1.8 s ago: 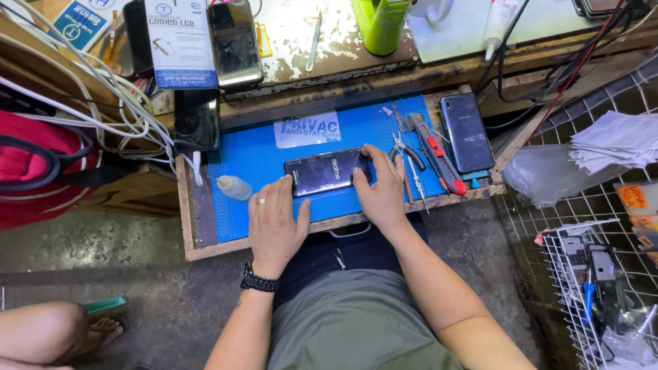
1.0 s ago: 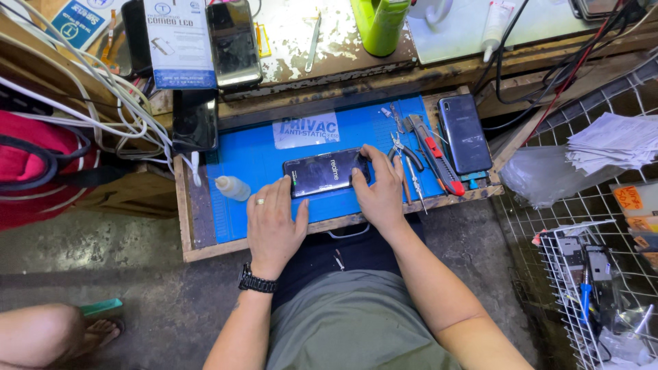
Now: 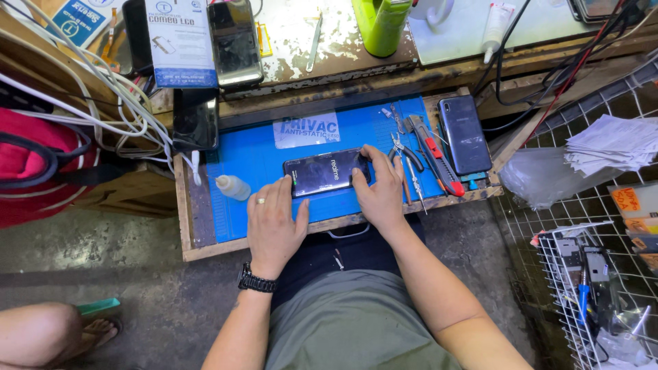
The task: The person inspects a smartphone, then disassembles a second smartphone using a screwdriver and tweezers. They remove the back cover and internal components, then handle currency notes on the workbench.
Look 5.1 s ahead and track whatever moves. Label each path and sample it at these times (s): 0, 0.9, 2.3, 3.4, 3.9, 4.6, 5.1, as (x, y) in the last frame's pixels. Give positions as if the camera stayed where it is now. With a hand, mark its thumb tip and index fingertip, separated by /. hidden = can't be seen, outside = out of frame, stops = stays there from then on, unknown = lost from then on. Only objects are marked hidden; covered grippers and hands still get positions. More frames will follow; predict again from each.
black Realme smartphone: (326, 172) (325, 172) (337, 152) (312, 197) outside outside outside
left hand: (305, 201)/(286, 176) (320, 201)/(300, 159) (343, 185)/(311, 152) (335, 240)/(304, 182) (80, 308)/outside (49, 324)/(13, 331) (63, 321)/(39, 326)
right hand: (355, 173)/(365, 149) (355, 173)/(364, 149) (354, 183)/(360, 147) (383, 177)/(366, 148) (360, 178)/(354, 156) (359, 179)/(353, 159) (356, 183)/(350, 163)

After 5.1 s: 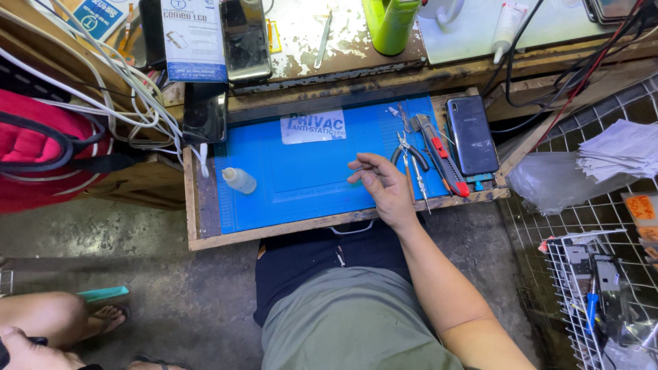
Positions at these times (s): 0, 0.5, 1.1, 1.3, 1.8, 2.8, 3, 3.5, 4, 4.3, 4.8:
black Realme smartphone: (12, 349) hidden hidden hidden hidden (3, 318) (3, 318) (3, 318) (3, 318) hidden hidden
small translucent dropper bottle: (240, 180) (240, 180) (240, 180) (240, 180) (240, 180) (257, 134) (254, 122) stops
left hand: (77, 296)/(55, 299) (95, 287)/(82, 288) (225, 230)/(218, 222) (232, 211)/(227, 204) (244, 204)/(231, 196) (273, 142)/(246, 128) (270, 133)/(240, 115) (270, 137)/(227, 112) (254, 144)/(220, 124) (259, 150)/(218, 125) (283, 191)/(273, 178)
right hand: (364, 176)/(359, 157) (367, 173)/(362, 152) (355, 181)/(354, 158) (352, 182)/(350, 162) (347, 182)/(346, 165) (348, 186)/(346, 170) stops

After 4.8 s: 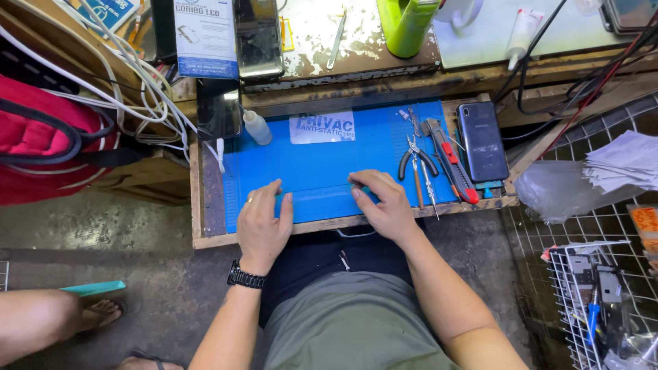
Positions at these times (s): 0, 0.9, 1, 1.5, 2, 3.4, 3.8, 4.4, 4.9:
right hand: (354, 193)/(353, 178) outside (401, 367)/outside (335, 219)/(320, 206) (348, 188)/(344, 177) stops

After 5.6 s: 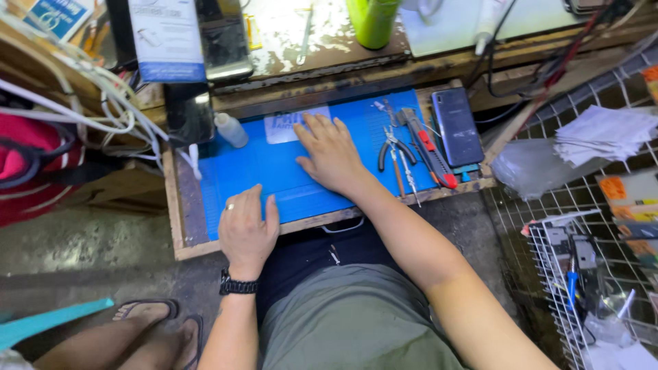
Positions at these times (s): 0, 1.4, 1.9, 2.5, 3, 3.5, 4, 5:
dark blue Samsung smartphone: (458, 126) (458, 126) (458, 126) (458, 126) (460, 120) (457, 122) (460, 120) (440, 128)
clear PRIVAC screen protector film: (297, 124) (300, 125) (307, 118) stops
left hand: (270, 198)/(258, 187) (275, 183)/(261, 166) (301, 156)/(283, 140) (300, 162)/(286, 144) (308, 169)/(299, 149) (310, 174)/(303, 155) (308, 175)/(304, 157) (342, 178)/(340, 158)
right hand: (300, 161)/(297, 130) (310, 139)/(316, 118) (313, 135)/(325, 109) (366, 120)/(378, 102) (443, 117)/(468, 98) (436, 126)/(464, 100) (439, 125)/(469, 94) (468, 122)/(433, 94)

